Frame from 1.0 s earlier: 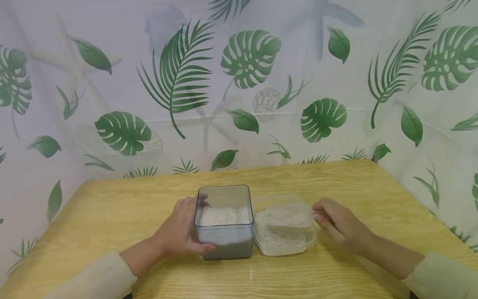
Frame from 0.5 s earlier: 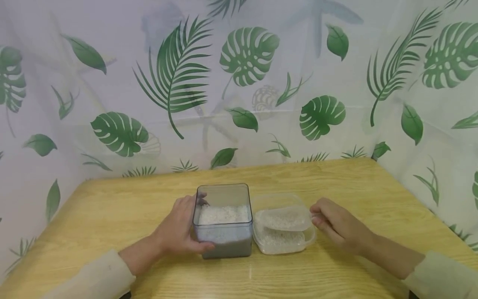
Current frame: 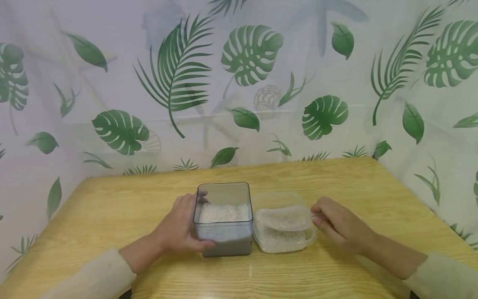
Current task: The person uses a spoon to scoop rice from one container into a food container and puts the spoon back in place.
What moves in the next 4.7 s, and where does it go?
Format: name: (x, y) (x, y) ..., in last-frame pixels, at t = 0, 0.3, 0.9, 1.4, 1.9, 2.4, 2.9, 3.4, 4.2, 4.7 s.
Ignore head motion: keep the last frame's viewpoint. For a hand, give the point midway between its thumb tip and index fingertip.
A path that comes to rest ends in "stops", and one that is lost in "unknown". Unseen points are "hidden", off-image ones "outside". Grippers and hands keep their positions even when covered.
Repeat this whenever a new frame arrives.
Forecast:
translucent plastic rice scoop: (288, 218) (288, 217) (289, 215) (290, 214) (290, 210) (291, 205) (265, 186) (230, 196) (217, 210) (216, 211)
right hand: (315, 212) (315, 211) (315, 210) (315, 210) (316, 209) (318, 205) (294, 189) (262, 186) (238, 197) (243, 198)

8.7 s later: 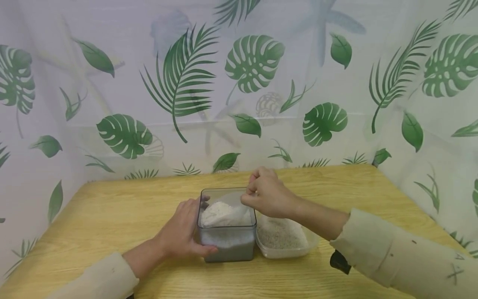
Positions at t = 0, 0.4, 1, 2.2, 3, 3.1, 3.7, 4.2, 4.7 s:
translucent plastic rice scoop: (227, 210) (229, 206) (242, 196) (291, 205) (287, 219) (287, 218) (286, 215) stops
right hand: (257, 199) (263, 196) (277, 187) (320, 197) (313, 211) (312, 211) (312, 207) (312, 206) (309, 203)

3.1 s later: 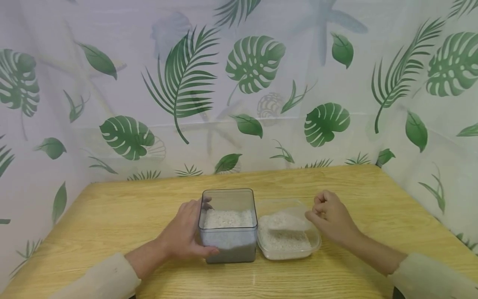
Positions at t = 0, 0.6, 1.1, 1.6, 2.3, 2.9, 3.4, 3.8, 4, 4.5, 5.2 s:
translucent plastic rice scoop: (288, 219) (287, 216) (287, 216) (286, 215) (287, 215) (285, 214) (284, 212) (285, 211) (285, 209) (285, 210) (279, 176)
right hand: (314, 212) (314, 208) (314, 207) (311, 204) (310, 204) (305, 203) (304, 203) (304, 201) (304, 201) (304, 202) (304, 169)

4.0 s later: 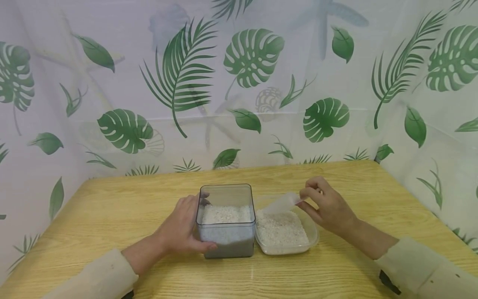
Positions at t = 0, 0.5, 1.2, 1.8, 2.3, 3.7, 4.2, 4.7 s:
translucent plastic rice scoop: (282, 204) (282, 205) (276, 170) (226, 203) (221, 214) stops
right hand: (301, 196) (302, 197) (301, 164) (244, 188) (238, 199) (247, 204) (250, 207) (251, 208)

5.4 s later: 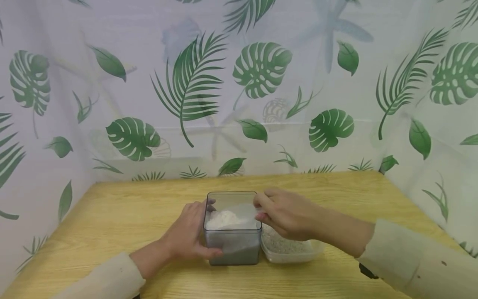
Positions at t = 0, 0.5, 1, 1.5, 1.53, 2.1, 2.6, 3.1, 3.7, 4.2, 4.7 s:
translucent plastic rice scoop: (232, 217) (240, 204) (267, 192) (306, 201) (308, 203) (322, 213) (319, 216) (303, 191) (247, 194) (238, 209) (233, 215)
right hand: (262, 208) (272, 197) (297, 190) (333, 201) (335, 202) (344, 206) (339, 207) (327, 187) (267, 182) (245, 190) (247, 199)

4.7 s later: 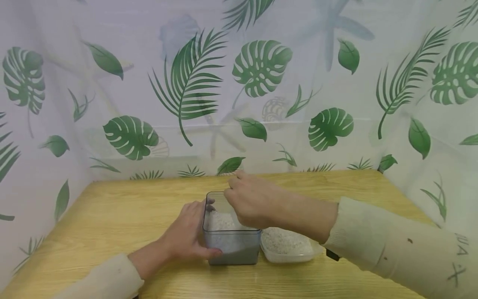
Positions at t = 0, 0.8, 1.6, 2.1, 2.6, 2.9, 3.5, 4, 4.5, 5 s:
translucent plastic rice scoop: (232, 215) (237, 219) (235, 222) (236, 222) (235, 221) (238, 221) (237, 219) (238, 216) (259, 205) (297, 204)
right hand: (247, 199) (257, 199) (266, 216) (267, 215) (273, 214) (278, 216) (277, 215) (281, 211) (299, 206) (333, 209)

